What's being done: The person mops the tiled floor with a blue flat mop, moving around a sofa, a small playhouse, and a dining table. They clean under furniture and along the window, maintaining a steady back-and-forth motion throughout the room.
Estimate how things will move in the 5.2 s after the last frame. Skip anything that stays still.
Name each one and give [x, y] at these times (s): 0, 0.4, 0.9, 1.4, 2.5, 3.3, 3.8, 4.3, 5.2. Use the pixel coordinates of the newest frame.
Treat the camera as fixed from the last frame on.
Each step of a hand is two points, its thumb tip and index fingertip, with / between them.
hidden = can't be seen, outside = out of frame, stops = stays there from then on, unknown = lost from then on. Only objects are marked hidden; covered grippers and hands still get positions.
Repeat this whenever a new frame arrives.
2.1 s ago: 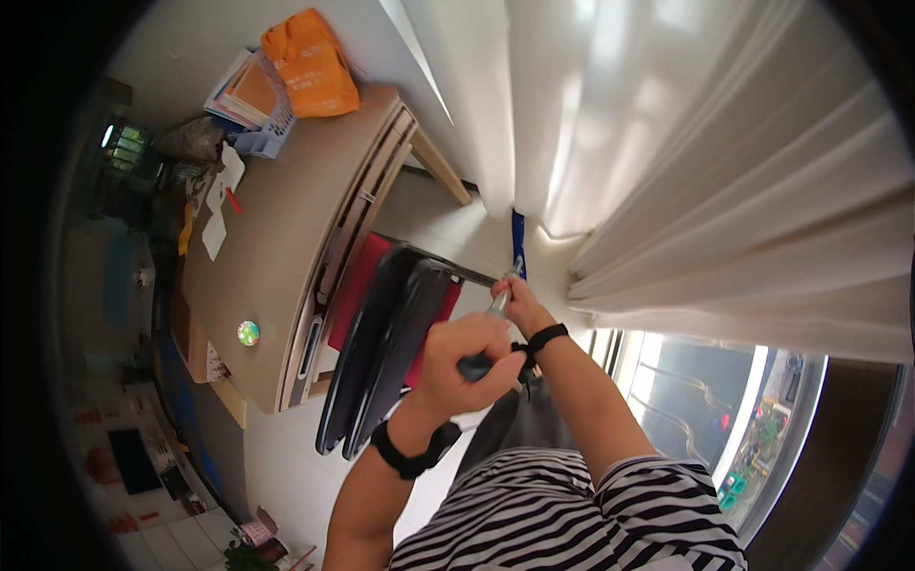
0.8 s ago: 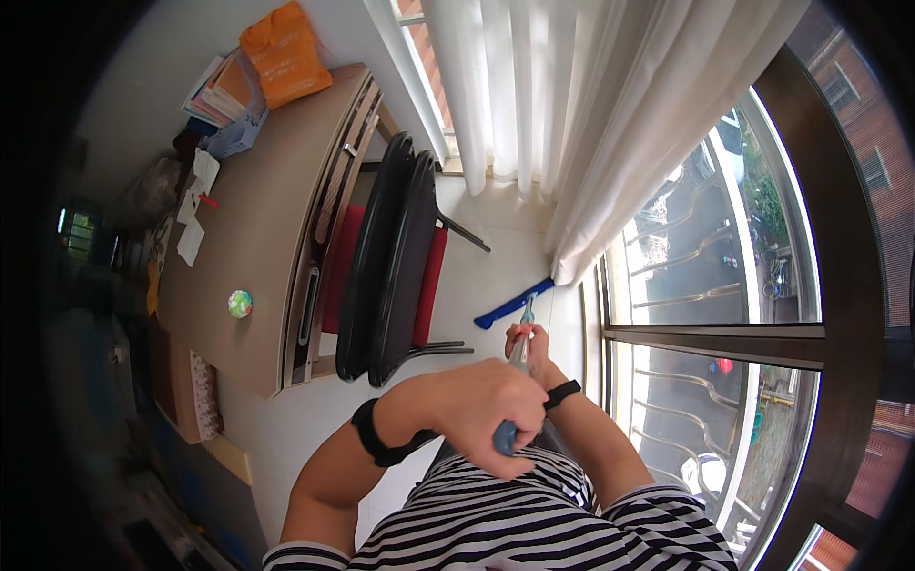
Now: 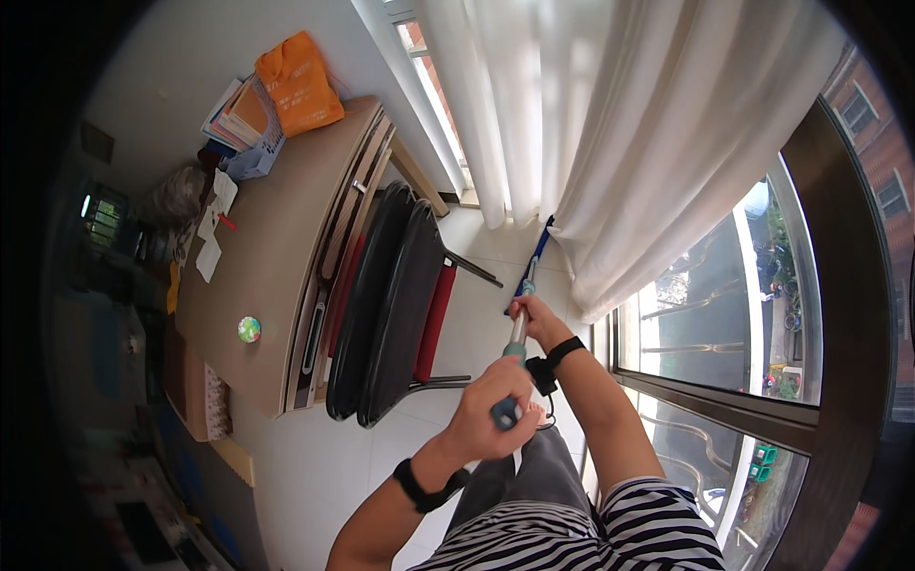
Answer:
blue flat mop with metal pole: [526, 291] [547, 309] [518, 429] [462, 507] [525, 457] [429, 557] [445, 544] [475, 541] outside
left hand: [532, 415]/[517, 410] [569, 439]/[565, 431] [511, 570]/[504, 566] outside outside outside outside outside outside
right hand: [513, 298]/[516, 300] [539, 313]/[541, 316] [529, 403]/[530, 405] [481, 457]/[479, 458] [520, 426]/[518, 428] [443, 510]/[439, 510] [437, 505]/[439, 501] [473, 501]/[472, 500] outside

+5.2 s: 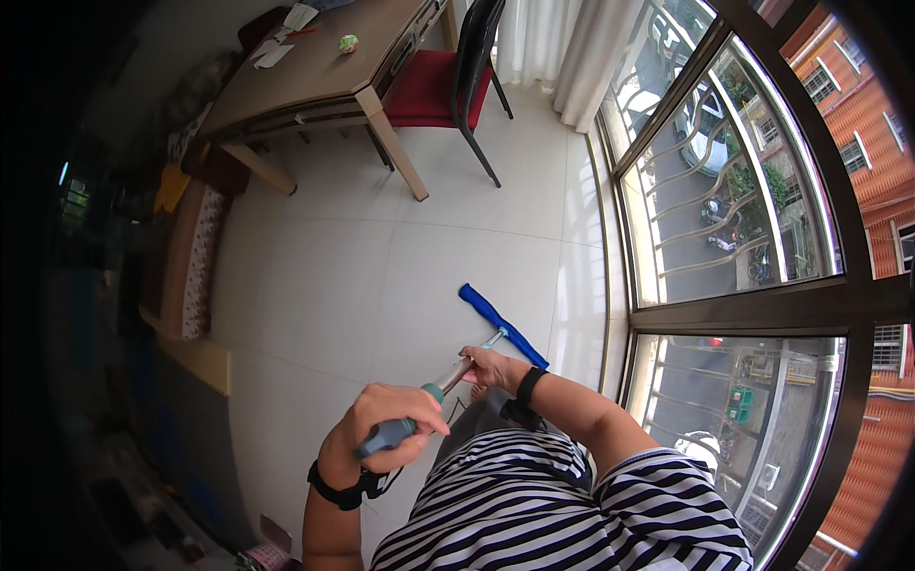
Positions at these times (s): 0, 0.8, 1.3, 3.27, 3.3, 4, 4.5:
blue flat mop with metal pole: [470, 360] [575, 290] [485, 333] [541, 348] [540, 350] [388, 495] [346, 496]
left hand: [416, 434]/[435, 428] [554, 354]/[553, 353] [436, 441]/[427, 447] [541, 466]/[532, 468] [540, 470]/[529, 473] outside outside
right hand: [459, 351]/[457, 357] [568, 297]/[564, 304] [486, 340]/[487, 344] [530, 340]/[530, 343] [530, 343]/[531, 345] [393, 472]/[394, 476] [344, 475]/[351, 475]

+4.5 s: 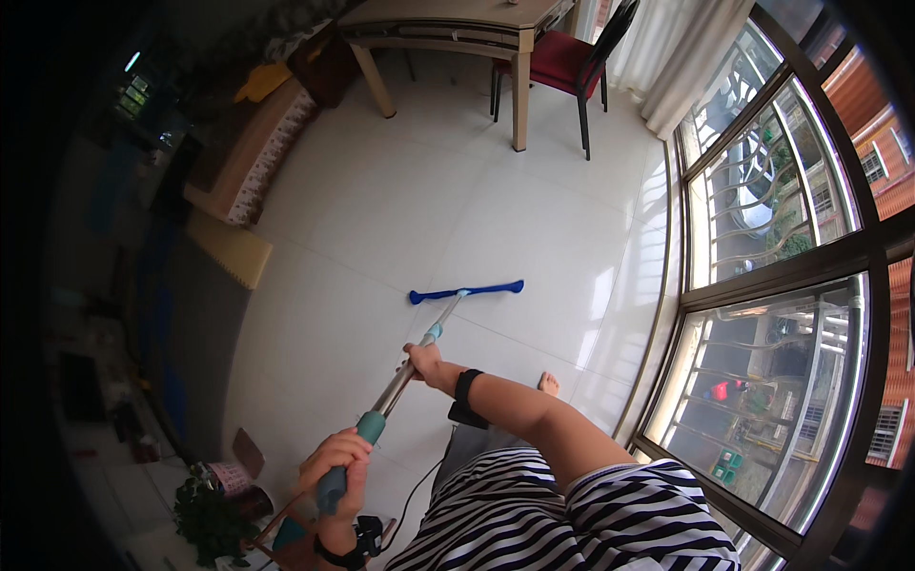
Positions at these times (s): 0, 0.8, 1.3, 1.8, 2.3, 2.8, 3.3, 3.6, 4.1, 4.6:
blue flat mop with metal pole: [429, 337] [606, 267] [662, 308] [569, 388] [443, 407] [565, 365] [648, 348] [642, 385] [543, 448] [413, 431]
left hand: [366, 456]/[355, 465] [650, 333]/[639, 331] [687, 382]/[686, 379] [520, 498]/[508, 495] [399, 525]/[386, 523] [520, 504]/[502, 492] [644, 443]/[661, 437] [624, 487]/[647, 485] [449, 514]/[458, 514] [319, 517]/[329, 520]
right hand: [405, 345]/[410, 351] [562, 285]/[562, 286] [623, 317]/[621, 318] [544, 382]/[541, 385] [426, 387]/[425, 388] [527, 346]/[528, 346] [611, 336]/[609, 339] [604, 371]/[602, 373] [525, 423]/[520, 424] [402, 398]/[397, 398]

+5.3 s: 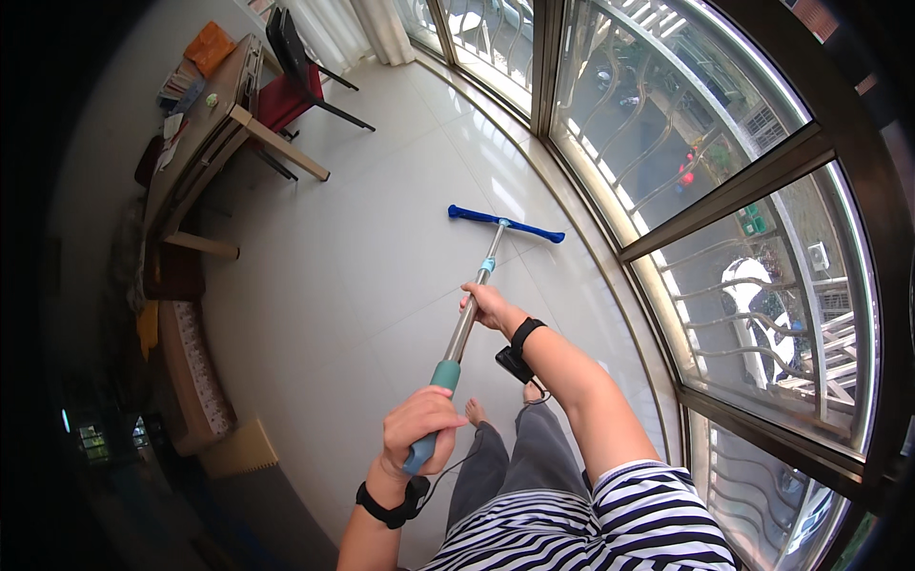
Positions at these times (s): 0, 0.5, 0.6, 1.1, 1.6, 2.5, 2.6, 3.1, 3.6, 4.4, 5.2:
blue flat mop with metal pole: [485, 270] [527, 238] [535, 251] [559, 348] [420, 438] [567, 343] [588, 337] [635, 391] [619, 448] [405, 479] [617, 417]
left hand: [450, 421]/[459, 422] [462, 354]/[455, 330] [441, 365]/[436, 338] [459, 463]/[462, 462] [334, 551]/[334, 550] [504, 494]/[515, 501] [530, 474]/[541, 479] [550, 475]/[564, 468] [535, 522]/[541, 526] outside [563, 544]/[571, 548]
right hand: [461, 284]/[463, 292] [496, 254]/[493, 259] [497, 266]/[493, 271] [530, 346]/[525, 352] [411, 419]/[410, 421] [526, 331]/[522, 334] [544, 324]/[539, 327] [577, 369]/[571, 372] [583, 420]/[579, 422] [382, 446]/[380, 446] [566, 385]/[561, 384]

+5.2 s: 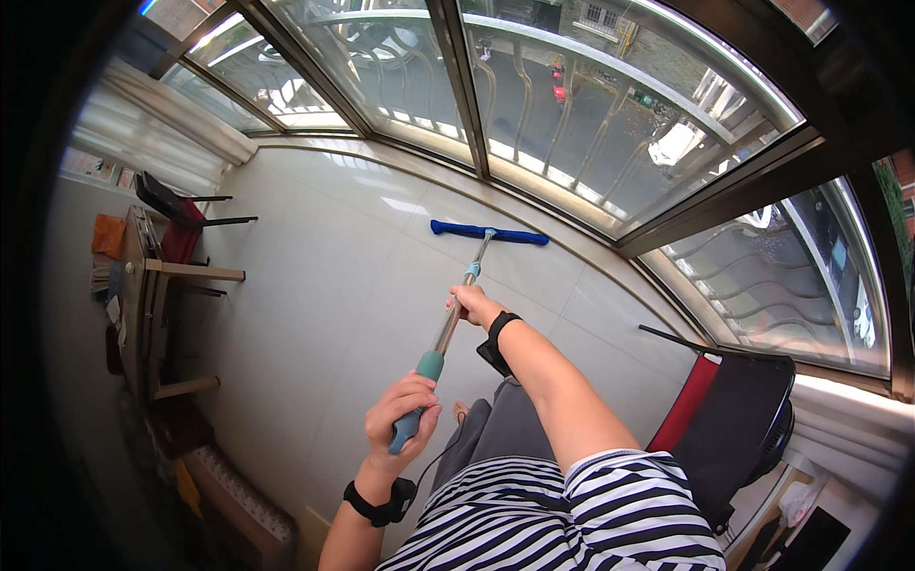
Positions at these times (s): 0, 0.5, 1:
blue flat mop with metal pole: [470, 276] [566, 299] [566, 351]
left hand: [435, 407]/[431, 402] [480, 404]/[492, 392] [483, 458]/[493, 457]
right hand: [447, 290]/[448, 294] [526, 307]/[523, 313] [542, 345]/[539, 350]

